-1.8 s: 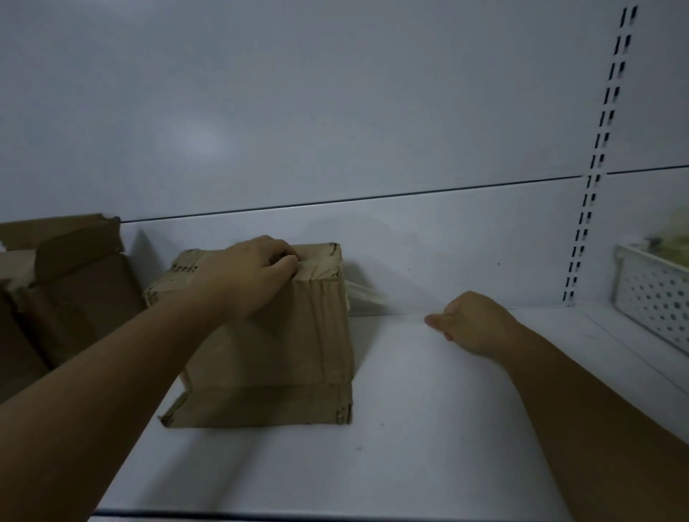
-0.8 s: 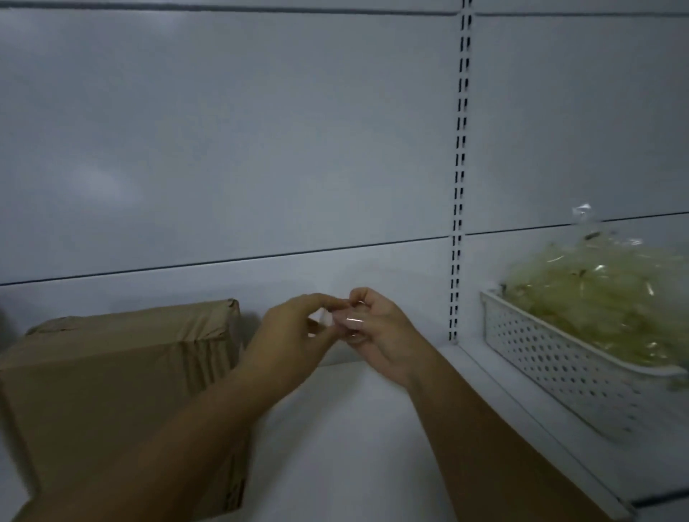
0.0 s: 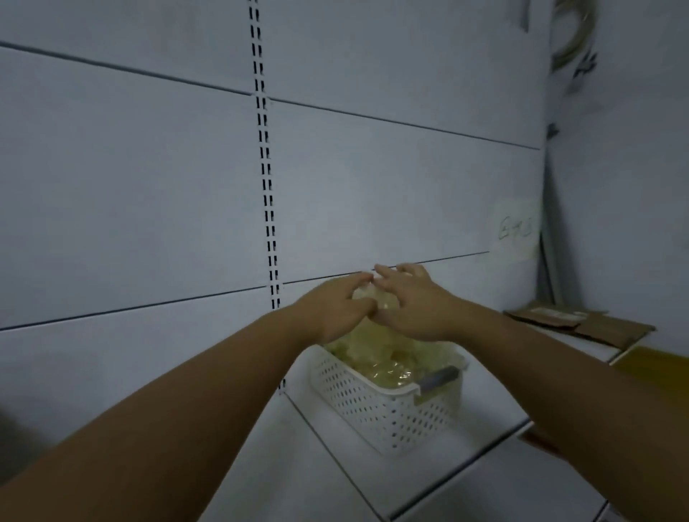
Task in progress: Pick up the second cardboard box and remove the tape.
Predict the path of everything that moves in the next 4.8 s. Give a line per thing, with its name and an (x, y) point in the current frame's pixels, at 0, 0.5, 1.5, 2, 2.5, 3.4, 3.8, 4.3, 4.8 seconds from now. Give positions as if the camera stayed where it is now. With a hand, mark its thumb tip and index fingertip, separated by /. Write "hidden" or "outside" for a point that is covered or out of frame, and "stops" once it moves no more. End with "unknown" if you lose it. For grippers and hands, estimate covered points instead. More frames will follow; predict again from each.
strip of clear tape: (374, 288) (374, 320) hidden hidden hidden hidden hidden hidden hidden
left hand: (378, 296)/(377, 270) (371, 329)/(359, 291) (317, 310)/(308, 287) (35, 317)/(37, 282) outside outside outside unknown
right hand: (366, 309)/(366, 271) (384, 332)/(382, 297) (425, 283)/(428, 263) (112, 411)/(122, 360) outside outside outside unknown

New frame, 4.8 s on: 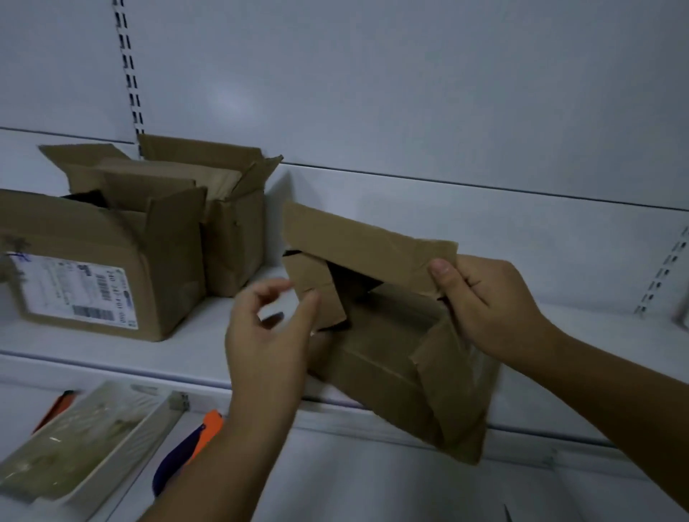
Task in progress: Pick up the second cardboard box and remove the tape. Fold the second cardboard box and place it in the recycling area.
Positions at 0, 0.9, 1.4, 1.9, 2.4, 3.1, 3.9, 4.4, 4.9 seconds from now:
cardboard box with two white labels: (388, 328) (395, 331) (421, 340) (413, 336) (686, 381) outside outside outside outside
left hand: (320, 290)/(305, 270) (314, 253)/(327, 253) (390, 317)/(374, 291) (354, 297)/(332, 290) (556, 299)/(551, 300) outside outside unknown
right hand: (433, 261)/(448, 303) (402, 347)/(367, 334) (466, 313)/(506, 307) (484, 304)/(516, 305) outside unknown

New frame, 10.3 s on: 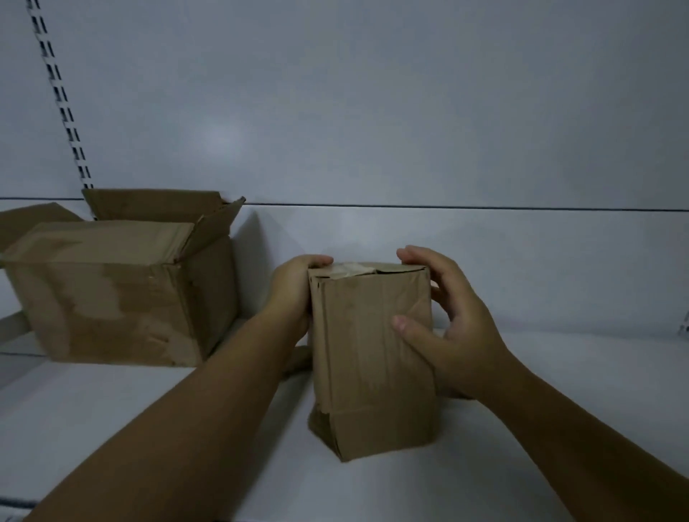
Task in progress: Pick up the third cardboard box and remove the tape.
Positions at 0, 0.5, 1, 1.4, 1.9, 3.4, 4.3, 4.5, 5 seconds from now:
small cardboard box with blue-marked label: (371, 355) (385, 362) (409, 345) (422, 350) (414, 354) (413, 361) (398, 359) (398, 358) (405, 344)
left hand: (325, 266)/(335, 262) (330, 271)/(345, 268) (367, 247)/(383, 233) (437, 358)/(439, 268) (425, 322)/(409, 264) (416, 316)/(409, 269) (388, 301)/(369, 313) (380, 308)/(371, 315) (429, 359)/(399, 286)
right hand: (391, 320)/(399, 249) (378, 324)/(406, 269) (438, 285)/(461, 275) (449, 287)/(439, 289) (430, 317)/(414, 288) (430, 307)/(426, 280) (401, 308)/(396, 303) (405, 305)/(400, 310) (443, 293)/(426, 287)

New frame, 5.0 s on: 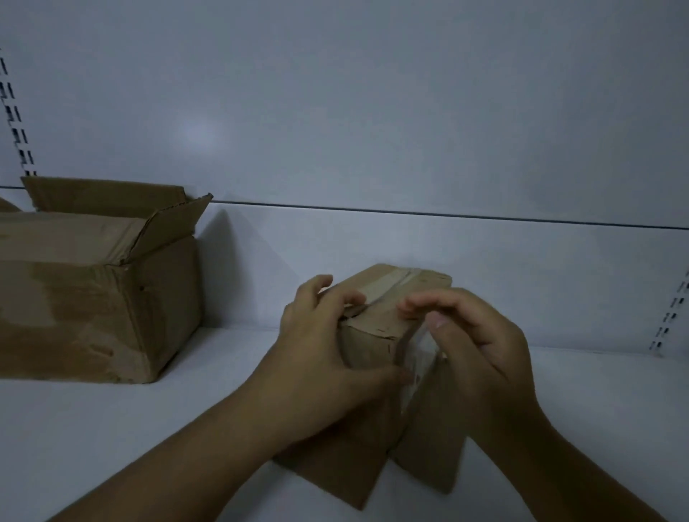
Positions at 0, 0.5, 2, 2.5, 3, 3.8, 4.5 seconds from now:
small cardboard box with blue-marked label: (382, 361) (346, 357) (323, 387) (309, 388) (334, 376) (332, 350) (396, 356)
strip of clear tape: (382, 284) (382, 284) (319, 337) (443, 180) (417, 278) (484, 257) outside
left hand: (408, 382)/(377, 297) (282, 303)/(288, 259) (317, 438)/(311, 343) (253, 416)/(276, 369) (369, 358)/(363, 316) (275, 313)/(308, 294) (635, 133)/(633, 115)
right hand: (425, 307)/(406, 300) (433, 293)/(408, 288) (359, 370)/(369, 371) (495, 148)/(451, 164) (439, 224)/(432, 250) (518, 257)/(509, 279) outside

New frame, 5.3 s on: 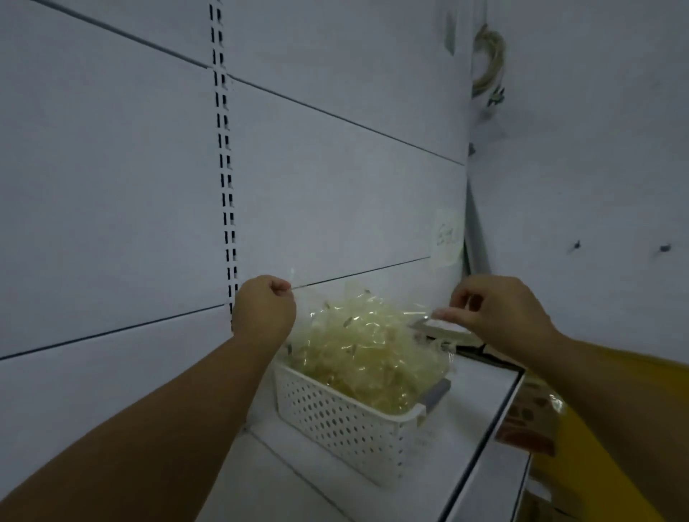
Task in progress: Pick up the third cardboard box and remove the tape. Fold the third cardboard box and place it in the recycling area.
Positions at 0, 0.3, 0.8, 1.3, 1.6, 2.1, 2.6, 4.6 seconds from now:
strip of clear tape: (361, 305) (380, 331) (338, 331) (318, 306) (322, 309) hidden hidden hidden
left hand: (283, 288)/(292, 288) (304, 338)/(315, 346) (303, 328)/(316, 321) (273, 306)/(274, 297) (198, 318)/(198, 310) outside unknown
right hand: (427, 315)/(451, 314) (439, 340)/(445, 346) (364, 338)/(348, 318) (358, 338)/(354, 301) (352, 334)/(361, 297) (116, 394)/(120, 362) unknown

